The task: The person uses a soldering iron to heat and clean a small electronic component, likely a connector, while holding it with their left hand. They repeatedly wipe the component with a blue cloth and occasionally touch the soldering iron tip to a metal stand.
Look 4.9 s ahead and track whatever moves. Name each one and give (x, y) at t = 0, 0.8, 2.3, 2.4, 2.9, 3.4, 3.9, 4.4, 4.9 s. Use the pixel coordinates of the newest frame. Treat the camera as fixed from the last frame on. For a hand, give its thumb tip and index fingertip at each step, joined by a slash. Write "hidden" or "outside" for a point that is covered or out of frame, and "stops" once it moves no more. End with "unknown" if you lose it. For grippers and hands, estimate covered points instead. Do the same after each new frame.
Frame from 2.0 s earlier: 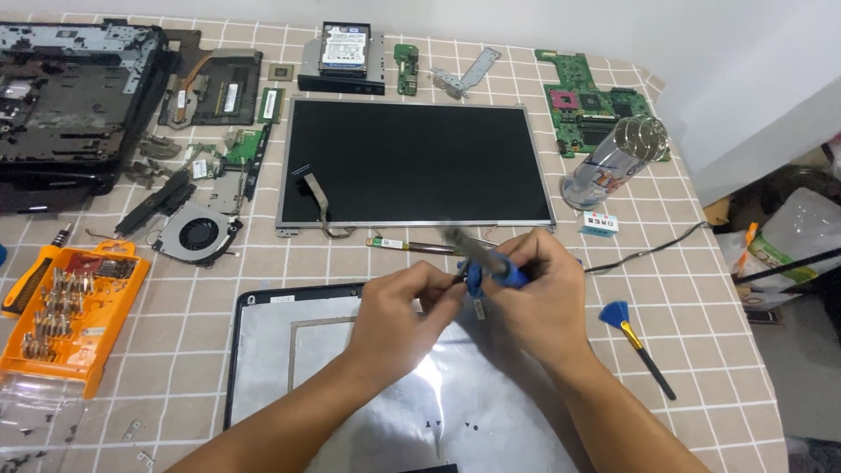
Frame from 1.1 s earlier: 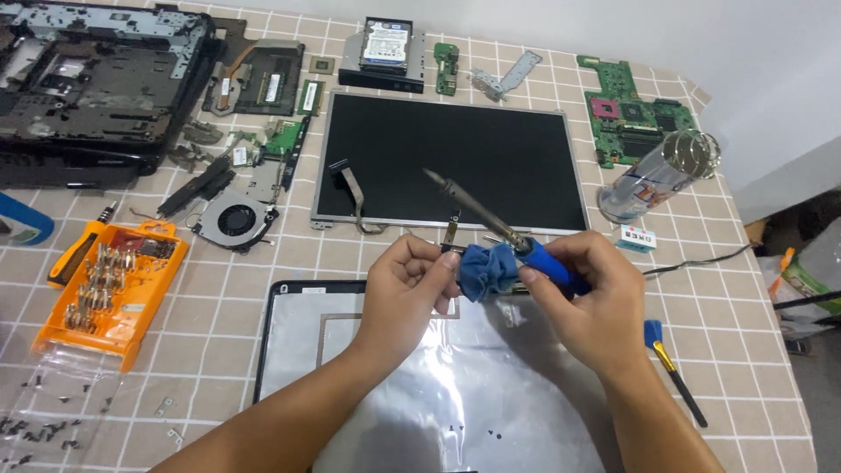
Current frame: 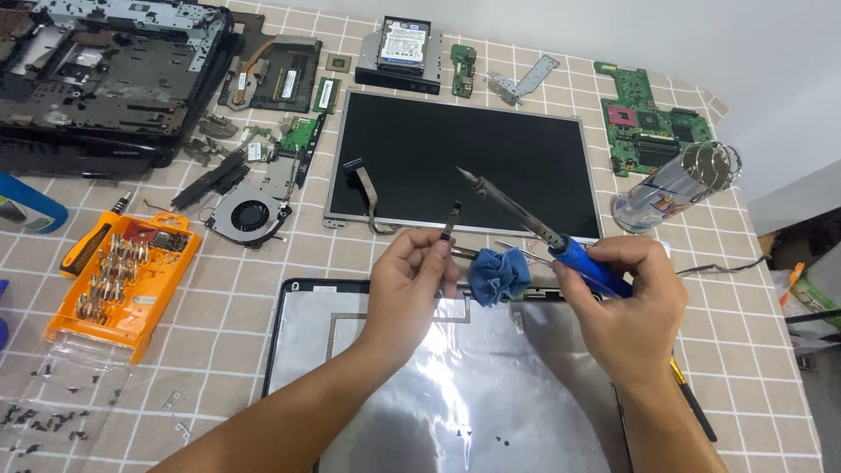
blue-handled soldering iron: (557, 243) (543, 255) (542, 253) (541, 253) (537, 250) stops
small thin circuit board strip: (451, 222) (446, 214) (471, 236) (470, 235) (471, 240) (480, 242) (473, 236) (483, 243) (484, 243)
left hand: (442, 245)/(449, 243) (441, 248)/(448, 233) (465, 261)/(469, 250) (468, 263)/(470, 252) (466, 267)/(471, 257) (470, 270)/(475, 260) (463, 264)/(468, 253) (472, 272)/(476, 260) (474, 271)/(476, 261)
right hand: (560, 261)/(597, 252) (556, 273)/(576, 256) (561, 267)/(583, 252) (555, 268)/(580, 250) (553, 264)/(570, 249) stops

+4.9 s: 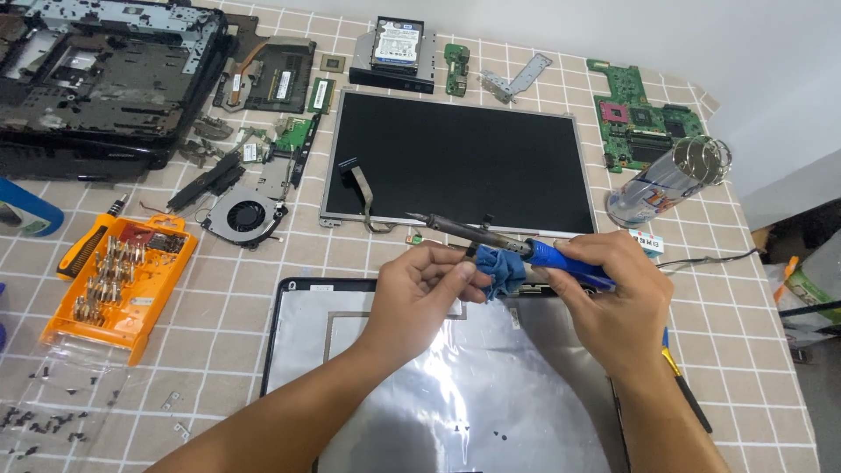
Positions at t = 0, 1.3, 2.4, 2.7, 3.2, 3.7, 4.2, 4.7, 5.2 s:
blue-handled soldering iron: (528, 250) (528, 249) (529, 247) (529, 245) (571, 227) (569, 225) (621, 224) (589, 235) (584, 226)
small thin circuit board strip: (478, 239) (473, 235) (476, 239) (476, 241) (458, 227) (457, 227) (493, 255) (501, 267) (509, 280)
blue cloth: (499, 272) (499, 272) (499, 272) (499, 272) (499, 272) (493, 274) (516, 271) (514, 282) (511, 282)
left hand: (469, 267)/(471, 257) (466, 263)/(469, 257) (465, 267)/(470, 261) (466, 265)/(472, 261) (452, 254)/(455, 249) (451, 255)/(454, 247) (482, 284)/(482, 279) (497, 310)/(501, 305) (488, 291)/(496, 288)
right hand: (544, 262)/(560, 244) (542, 260)/(559, 246) (545, 262)/(560, 245) (542, 261)/(560, 243) (603, 235)/(560, 269) (498, 273)/(540, 260) (532, 274)/(572, 259) (515, 279)/(558, 274) (520, 290)/(553, 272)

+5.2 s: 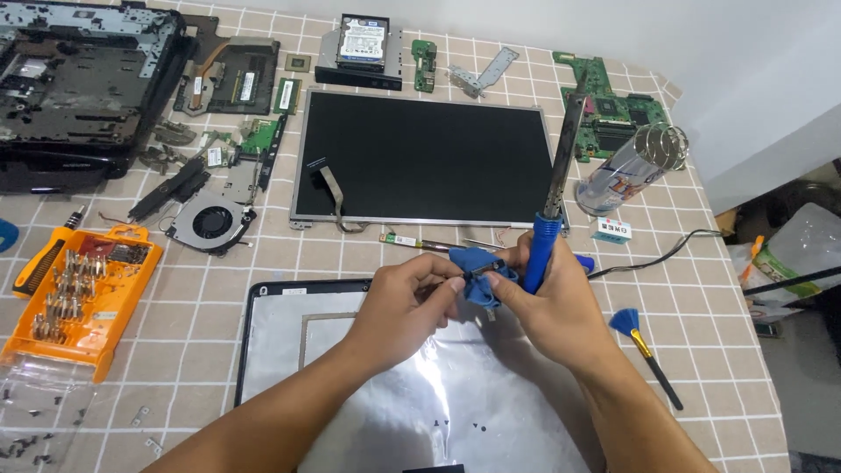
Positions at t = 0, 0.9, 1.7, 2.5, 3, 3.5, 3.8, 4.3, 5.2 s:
blue-handled soldering iron: (549, 215) (554, 215) (569, 208) (531, 229) (496, 257) (496, 257) (493, 256) (484, 252) (493, 246)
small thin circuit board strip: (478, 272) hidden (455, 246) (442, 235) (433, 227) (425, 216) stops
blue cloth: (478, 273) (484, 266) (510, 247) (471, 270) stops
left hand: (457, 284)/(467, 280) (463, 296)/(470, 298) (438, 269)/(455, 253) (420, 248)/(434, 233) (419, 246)/(429, 234) (411, 240)/(420, 235) (419, 246)/(426, 242) (415, 245)/(422, 241) (411, 245)/(416, 242)
right hand: (491, 281)/(521, 262) (486, 281)/(525, 258) (554, 232)/(543, 233) (551, 233)/(534, 244) (507, 274)/(514, 257) (506, 265)/(521, 256) (502, 265)/(524, 256) (494, 263)/(503, 245) (506, 258)/(508, 244)

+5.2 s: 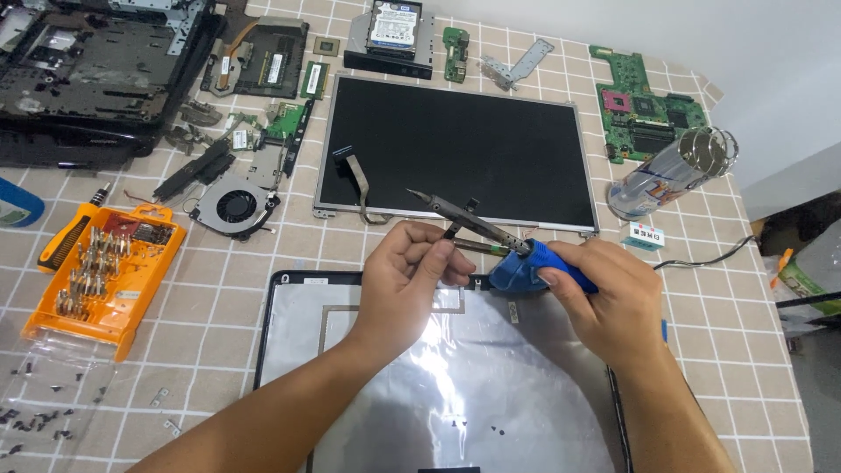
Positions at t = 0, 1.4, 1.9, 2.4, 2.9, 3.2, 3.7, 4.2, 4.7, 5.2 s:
small thin circuit board strip: (460, 219) (462, 223) (455, 221) (458, 226) (459, 226) (461, 226) (467, 231) (473, 234) (456, 222) (455, 219)
right hand: (539, 261)/(541, 247) (535, 265)/(536, 249) (533, 269)/(536, 252) (538, 268)/(537, 253) (535, 269)/(534, 253) (527, 275)/(533, 251) (531, 272)/(535, 253) (531, 271)/(532, 256) (535, 259)/(532, 245) (523, 275)/(537, 249)

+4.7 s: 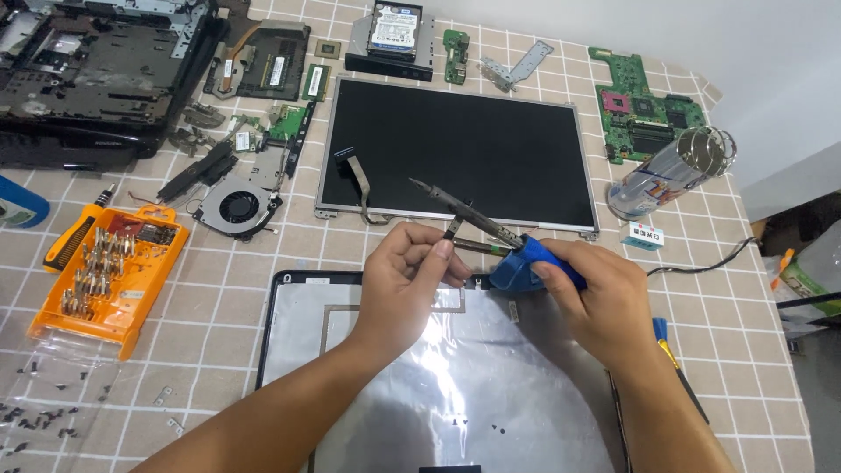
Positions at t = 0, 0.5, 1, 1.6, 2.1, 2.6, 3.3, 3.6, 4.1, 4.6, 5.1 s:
right hand: (535, 258)/(531, 244) (523, 274)/(536, 249) (524, 278)/(542, 254) (526, 274)/(545, 251) (529, 275)/(546, 254) (528, 271)/(543, 252) (524, 270)/(533, 248) (524, 268)/(533, 247) (537, 259)/(527, 247) (546, 256)/(525, 249) (528, 265)/(530, 241)

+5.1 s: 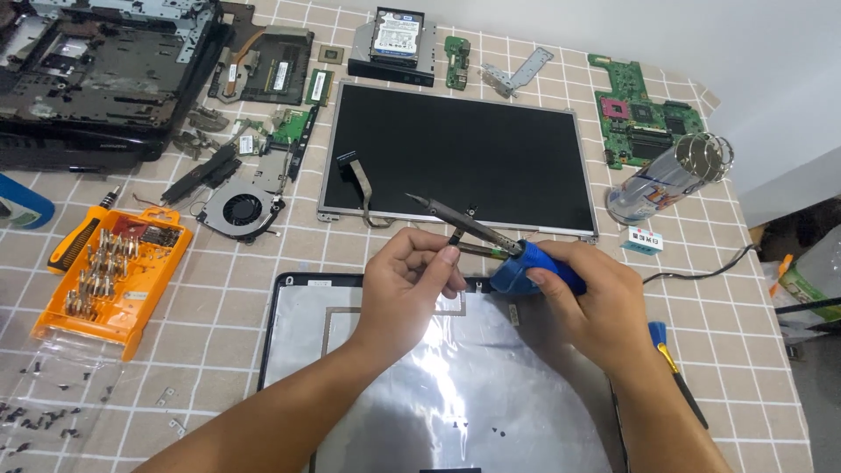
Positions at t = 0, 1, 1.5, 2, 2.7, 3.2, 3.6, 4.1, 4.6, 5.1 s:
blue-handled soldering iron: (518, 250) (516, 251) (520, 249) (517, 250) (521, 248) (518, 248) (519, 248) (517, 248) (599, 219) (586, 224)
small thin circuit board strip: (461, 229) (467, 232) (451, 218) (470, 232) (471, 232) (460, 222) (474, 236) (475, 236) (467, 230) (483, 245)
blue cloth: (511, 277) (511, 277) (511, 277) (511, 277) (511, 277) (511, 277) (511, 277) (511, 277) (511, 277) (528, 269)
left hand: (452, 253)/(456, 249) (455, 254)/(459, 252) (444, 245)/(446, 241) (461, 258)/(462, 254) (465, 258)/(464, 254) (452, 247)/(455, 244) (465, 258)/(466, 254) (464, 261)/(464, 255) (460, 254)/(453, 235) (477, 270)/(477, 250)
right hand: (528, 267)/(530, 244) (520, 273)/(533, 248) (531, 266)/(528, 247) (524, 272)/(536, 247) (528, 270)/(541, 243) (527, 271)/(538, 243) (525, 272)/(537, 244) (525, 273)/(536, 244) (601, 236)/(582, 247) (542, 268)/(562, 258)

